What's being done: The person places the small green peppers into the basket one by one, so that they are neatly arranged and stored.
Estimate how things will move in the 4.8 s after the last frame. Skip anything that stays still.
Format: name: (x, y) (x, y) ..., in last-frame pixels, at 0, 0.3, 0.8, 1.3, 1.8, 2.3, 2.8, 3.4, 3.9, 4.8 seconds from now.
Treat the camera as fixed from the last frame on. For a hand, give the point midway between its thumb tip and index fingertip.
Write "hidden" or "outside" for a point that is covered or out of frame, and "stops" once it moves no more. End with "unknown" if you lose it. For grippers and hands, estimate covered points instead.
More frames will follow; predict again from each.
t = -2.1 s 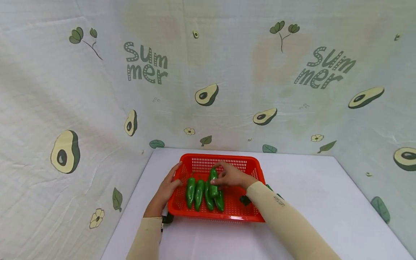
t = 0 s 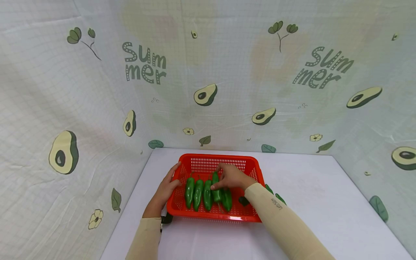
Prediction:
right hand: (214, 182) (214, 182) (214, 182) (215, 182) (215, 183) (215, 183) (215, 183) (215, 182) (230, 171) (278, 190)

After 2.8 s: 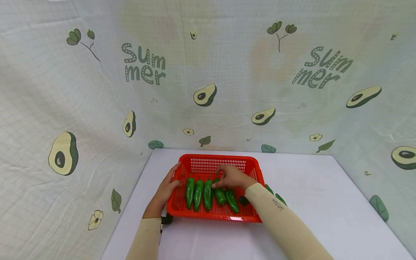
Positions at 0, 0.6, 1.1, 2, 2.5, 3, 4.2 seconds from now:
small green pepper: (281, 199) (281, 199) (281, 199) (281, 199) (281, 199) (286, 213) (289, 214)
right hand: (215, 183) (215, 183) (230, 171) (277, 190) (283, 204) (283, 206) (286, 205)

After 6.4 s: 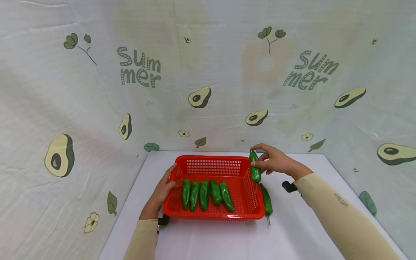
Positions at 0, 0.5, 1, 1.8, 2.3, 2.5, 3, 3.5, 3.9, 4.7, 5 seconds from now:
small green pepper: (255, 166) (233, 166) (214, 172) (208, 178) (209, 181) (211, 184) (212, 187) (212, 190) stops
right hand: (253, 159) (231, 159) (212, 166) (205, 173) (206, 176) (207, 179) (208, 182) (209, 183) (209, 183) (210, 183) (213, 177)

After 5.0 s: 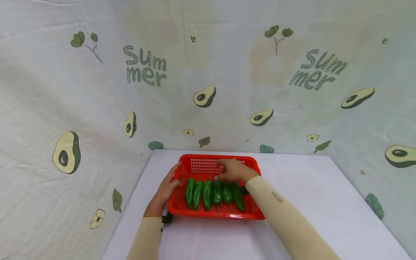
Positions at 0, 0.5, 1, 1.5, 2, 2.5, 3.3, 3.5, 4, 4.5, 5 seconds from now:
small green pepper: (267, 187) (267, 187) (267, 187) (267, 187) (271, 201) (270, 201) (271, 200) (270, 200) (271, 200) stops
right hand: (217, 176) (227, 169) (252, 166) (269, 181) (272, 195) (271, 198) (272, 198) (272, 198) (271, 199) (274, 196) (273, 194)

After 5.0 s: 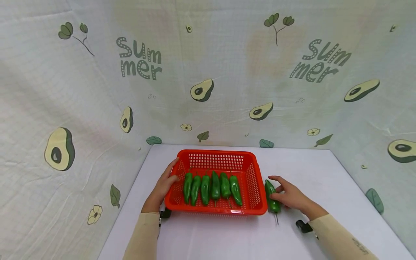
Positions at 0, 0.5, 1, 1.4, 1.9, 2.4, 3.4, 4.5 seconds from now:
small green pepper: (272, 196) (274, 197) (277, 185) (277, 173) (263, 163) (243, 161) (219, 175) (219, 185)
right hand: (272, 190) (273, 190) (276, 179) (276, 165) (263, 155) (242, 153) (218, 170) (218, 178)

